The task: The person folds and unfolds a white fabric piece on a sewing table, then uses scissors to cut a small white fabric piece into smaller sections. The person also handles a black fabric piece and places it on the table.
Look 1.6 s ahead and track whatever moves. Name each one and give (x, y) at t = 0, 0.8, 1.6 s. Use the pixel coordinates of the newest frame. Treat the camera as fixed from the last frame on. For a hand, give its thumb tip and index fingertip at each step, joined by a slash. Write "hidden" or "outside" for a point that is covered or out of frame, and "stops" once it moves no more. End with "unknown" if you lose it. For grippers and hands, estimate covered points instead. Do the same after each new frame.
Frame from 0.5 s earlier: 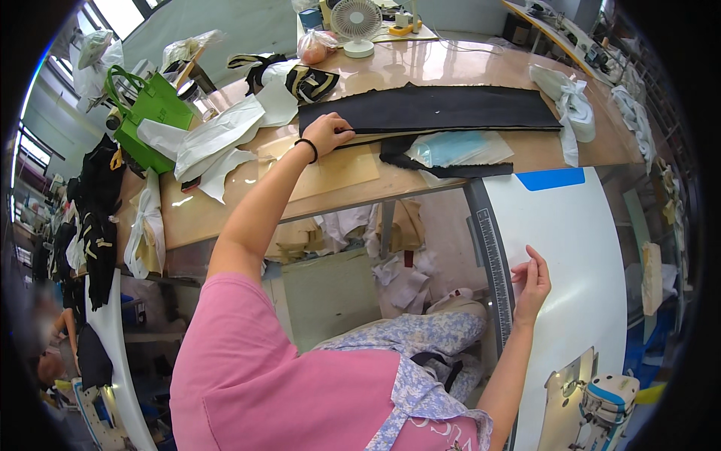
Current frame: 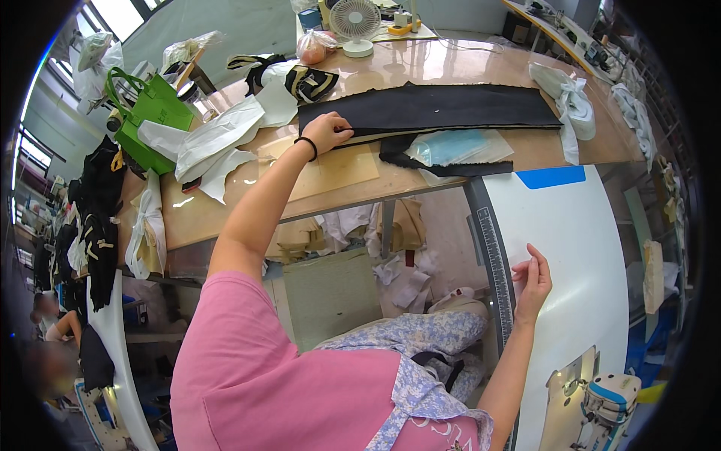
left hand: (351, 133)/(347, 132) (349, 121)/(345, 120) (345, 198)/(342, 161)

